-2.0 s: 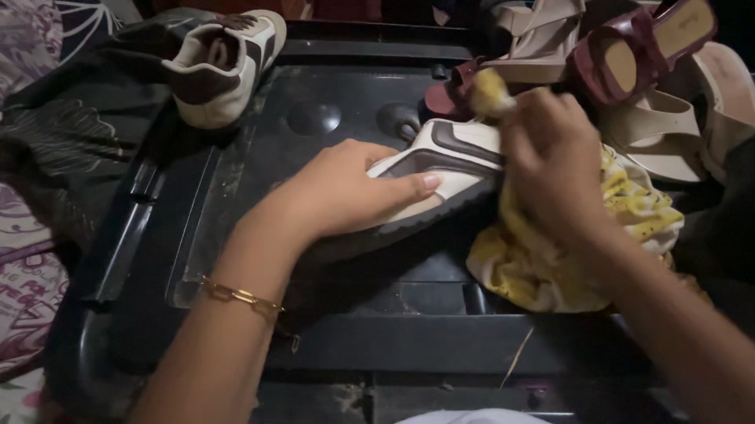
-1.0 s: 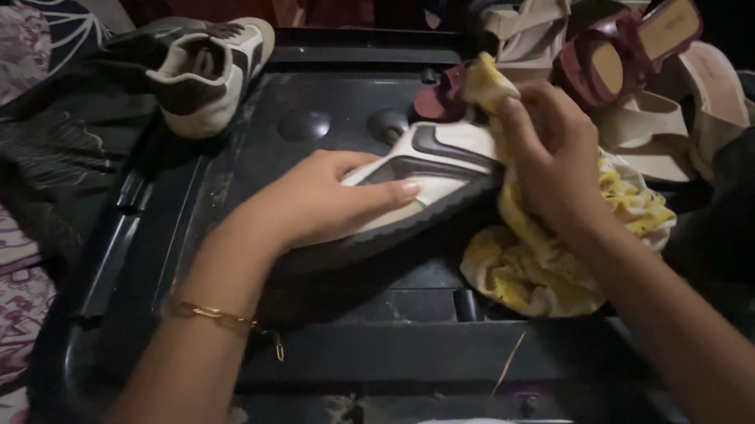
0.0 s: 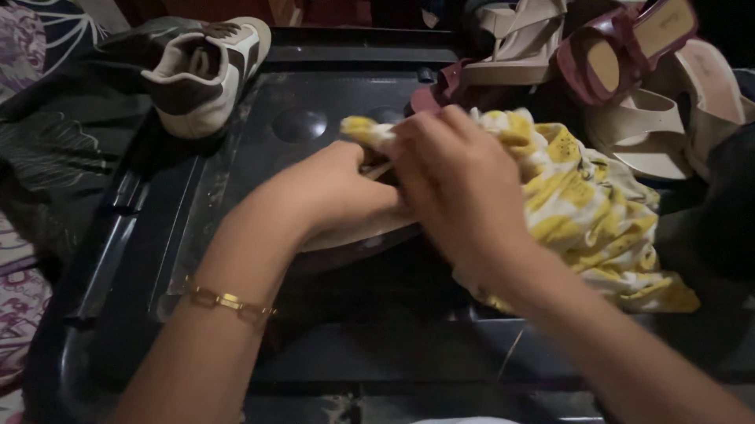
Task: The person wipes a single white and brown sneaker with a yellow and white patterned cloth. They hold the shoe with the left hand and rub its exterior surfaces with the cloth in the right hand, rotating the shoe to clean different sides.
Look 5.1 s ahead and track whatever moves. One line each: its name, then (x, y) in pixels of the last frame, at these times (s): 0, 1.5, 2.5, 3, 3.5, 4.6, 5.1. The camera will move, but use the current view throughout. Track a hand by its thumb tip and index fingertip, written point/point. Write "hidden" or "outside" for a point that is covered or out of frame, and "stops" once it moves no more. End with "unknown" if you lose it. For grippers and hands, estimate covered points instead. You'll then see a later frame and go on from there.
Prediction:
white and brown sneaker: (372, 239) (433, 174) (398, 189) (419, 149) (391, 197) (393, 191) (427, 143)
yellow and white patterned cloth: (566, 212) (557, 238) (561, 233) (514, 227) (534, 235) (512, 241) (520, 219)
left hand: (436, 210)/(408, 174) (434, 188)/(378, 191) (295, 205)/(329, 202) (304, 209)/(324, 201) (300, 222)/(331, 216) (311, 186)/(321, 186) (317, 208)/(317, 192)
right hand: (401, 153)/(406, 141) (505, 103)/(515, 102) (450, 137)/(460, 127) (301, 220)/(332, 202) (502, 105)/(517, 92) (502, 146)/(474, 124) (368, 230)/(318, 177)

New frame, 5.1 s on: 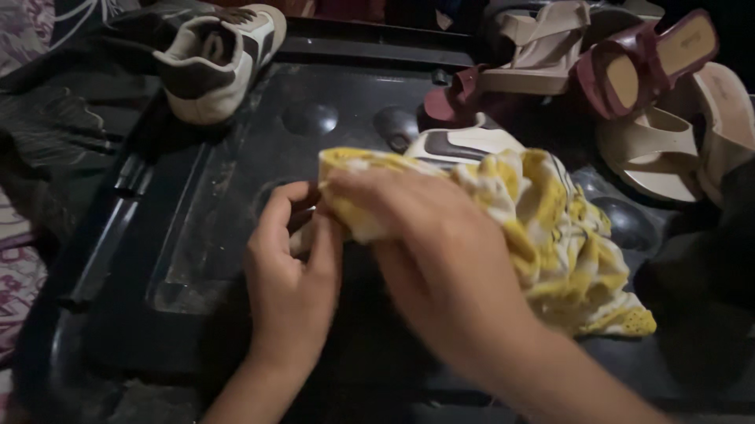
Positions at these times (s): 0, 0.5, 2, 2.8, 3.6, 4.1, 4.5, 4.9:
white and brown sneaker: (446, 148) (412, 190) (464, 150) (410, 191) (373, 250) (396, 205) (417, 198) (448, 152)
yellow and white patterned cloth: (543, 236) (534, 249) (534, 226) (560, 239) (545, 225) (587, 221) (565, 220) (554, 222)
left hand: (328, 207)/(328, 190) (325, 199)/(332, 196) (311, 192)/(328, 197) (295, 187)/(323, 191) (320, 202)/(339, 209) (317, 193)/(338, 205) (309, 197)/(333, 206) (316, 197)/(330, 198)
right hand: (382, 234)/(335, 177) (549, 157)/(520, 137) (370, 245)/(321, 183) (594, 143)/(581, 120) (381, 240)/(331, 182) (496, 217)/(465, 172) (569, 115)/(560, 72) (374, 216)/(345, 193)

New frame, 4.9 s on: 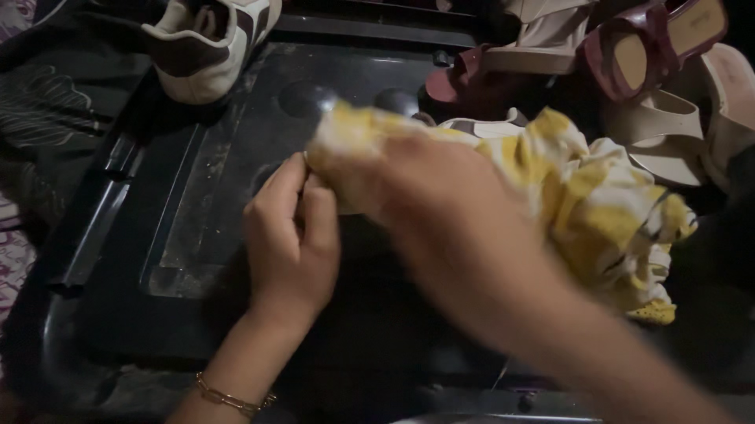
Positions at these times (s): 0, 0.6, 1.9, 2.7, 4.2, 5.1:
white and brown sneaker: (454, 130) (404, 187) (406, 187) (413, 177) (380, 195) (413, 182)
yellow and white patterned cloth: (566, 200) (603, 208) (602, 199) (577, 227) (593, 200) (597, 209)
left hand: (316, 176)/(331, 178) (314, 172)/(335, 185) (315, 172)/(336, 187) (303, 185)/(328, 193) (319, 171)/(333, 179) (35, 145)/(43, 139)
right hand: (377, 196)/(346, 171) (493, 196)/(480, 150) (460, 160)/(441, 128) (529, 121)/(508, 79) (424, 187)/(412, 156) (477, 147)/(493, 108)

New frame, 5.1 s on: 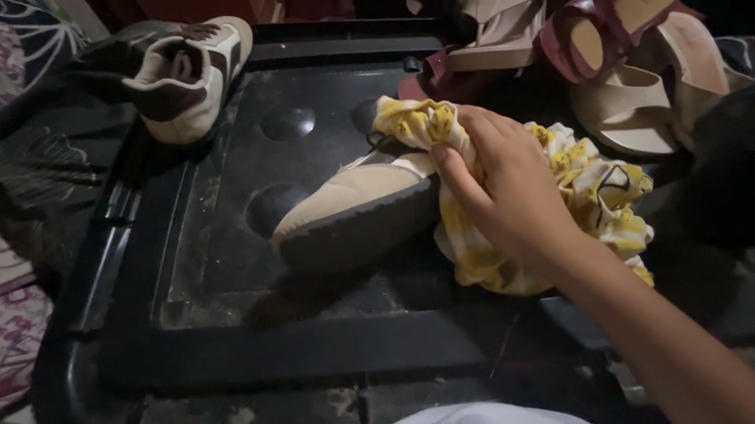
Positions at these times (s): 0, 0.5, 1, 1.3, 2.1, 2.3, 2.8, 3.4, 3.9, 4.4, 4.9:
white and brown sneaker: (389, 191) (393, 190) (380, 206) (398, 185) (391, 227) (398, 187) (386, 178) (398, 178) (378, 197) (404, 180) (408, 180)
yellow and white patterned cloth: (560, 194) (572, 195) (563, 198) (548, 210) (539, 202) (550, 198) (562, 198) (563, 200) (547, 216) (524, 232) (542, 217)
right hand: (442, 151)/(453, 112) (449, 163)/(451, 115) (444, 203)/(391, 168) (504, 161)/(467, 123) (437, 224)/(363, 179) (485, 193)/(429, 151) (459, 149)/(430, 117) (503, 176)/(473, 132) (408, 189)/(391, 154) (443, 136)/(458, 114) (483, 91)/(506, 81)

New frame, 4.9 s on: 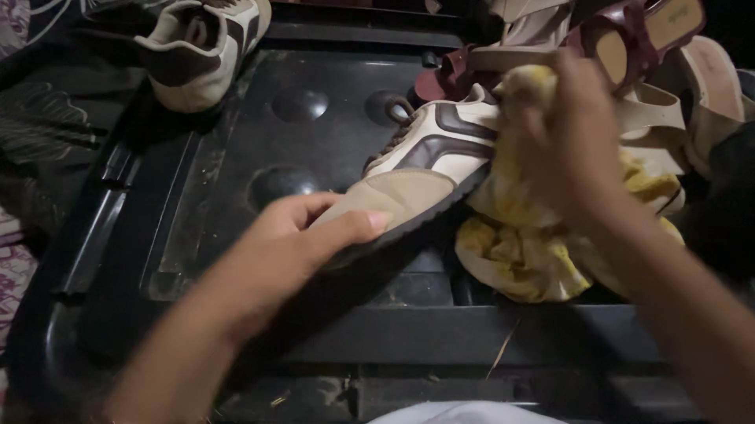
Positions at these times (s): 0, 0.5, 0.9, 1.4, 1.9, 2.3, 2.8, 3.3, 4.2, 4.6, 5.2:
white and brown sneaker: (425, 171) (387, 191) (416, 170) (419, 167) (456, 135) (401, 183) (419, 162) (425, 161) (419, 168) (424, 160) (472, 120)
yellow and white patterned cloth: (554, 224) (564, 213) (553, 230) (554, 235) (535, 232) (553, 222) (570, 220) (571, 222) (596, 208) (581, 222) (570, 208)
left hand: (389, 213)/(383, 216) (365, 200)/(380, 205) (369, 200)/(386, 200) (372, 202)/(382, 203) (355, 189)/(376, 186) (364, 202)/(380, 194) (367, 197)/(380, 192) (374, 201)/(387, 191) (368, 197)/(379, 188) (369, 200)/(383, 187) (370, 205)/(377, 193)
right hand: (509, 89)/(532, 82) (407, 166)/(410, 125) (492, 126)/(490, 103) (496, 103)/(516, 99) (364, 189)/(372, 157) (435, 168)/(447, 151) (524, 111)/(531, 100) (525, 118)/(531, 105) (509, 186)/(486, 128) (543, 142)/(531, 126) (451, 213)/(402, 159)

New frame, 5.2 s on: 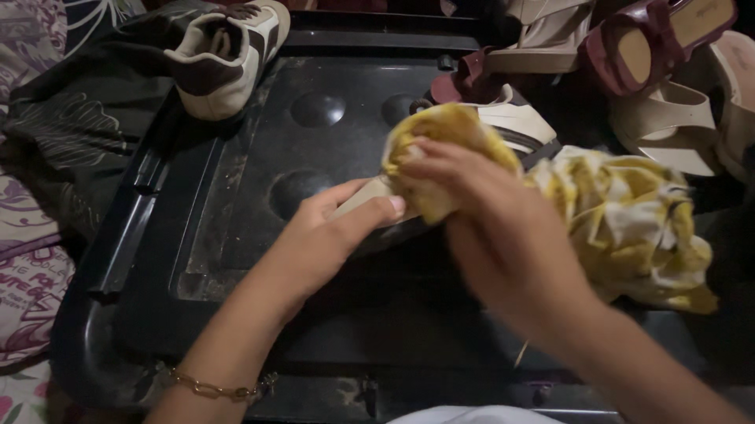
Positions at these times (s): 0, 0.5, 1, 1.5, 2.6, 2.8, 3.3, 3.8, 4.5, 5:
white and brown sneaker: (490, 124) (424, 164) (424, 169) (409, 187) (365, 173) (530, 142) (493, 169) (368, 224) (448, 156) (405, 202)
yellow and white patterned cloth: (590, 212) (610, 215) (613, 217) (594, 213) (457, 196) (489, 241) (554, 234) (447, 193) (522, 224) (486, 240)
left hand: (388, 209)/(395, 196) (296, 118)/(294, 129) (149, 163)/(112, 142) (344, 206)/(349, 177) (376, 176)/(330, 132) (382, 219)/(329, 150) (437, 291)/(344, 167) (421, 255)/(331, 134) (405, 248)/(309, 129) (406, 294)/(336, 196)
right hand: (469, 217)/(420, 164) (523, 176)/(495, 128) (512, 189)/(494, 135) (474, 219)/(439, 154) (467, 72)/(459, 50) (372, 104)/(380, 89) (411, 288)/(374, 245) (420, 76)/(408, 65) (368, 252)/(335, 208) (435, 193)/(405, 159)

